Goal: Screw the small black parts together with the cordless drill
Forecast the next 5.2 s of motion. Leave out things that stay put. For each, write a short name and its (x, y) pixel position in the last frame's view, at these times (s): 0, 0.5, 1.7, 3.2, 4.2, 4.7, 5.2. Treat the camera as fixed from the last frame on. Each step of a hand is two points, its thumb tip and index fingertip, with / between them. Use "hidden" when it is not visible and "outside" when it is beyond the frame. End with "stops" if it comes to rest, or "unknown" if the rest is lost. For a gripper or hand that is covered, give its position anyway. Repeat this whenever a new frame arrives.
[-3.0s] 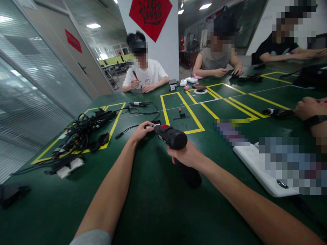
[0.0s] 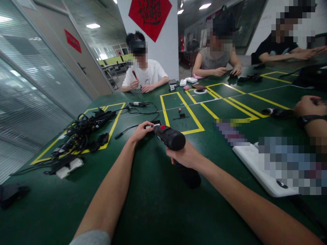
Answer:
right hand: (167, 155)/(165, 145) (167, 155)/(166, 146) (166, 155)/(167, 152) (167, 155)/(167, 150) stops

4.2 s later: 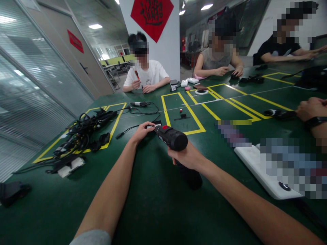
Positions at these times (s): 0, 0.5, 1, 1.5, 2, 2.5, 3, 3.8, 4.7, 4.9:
black and red cordless drill: (177, 144) (178, 143) (177, 144) (179, 142) (183, 140) stops

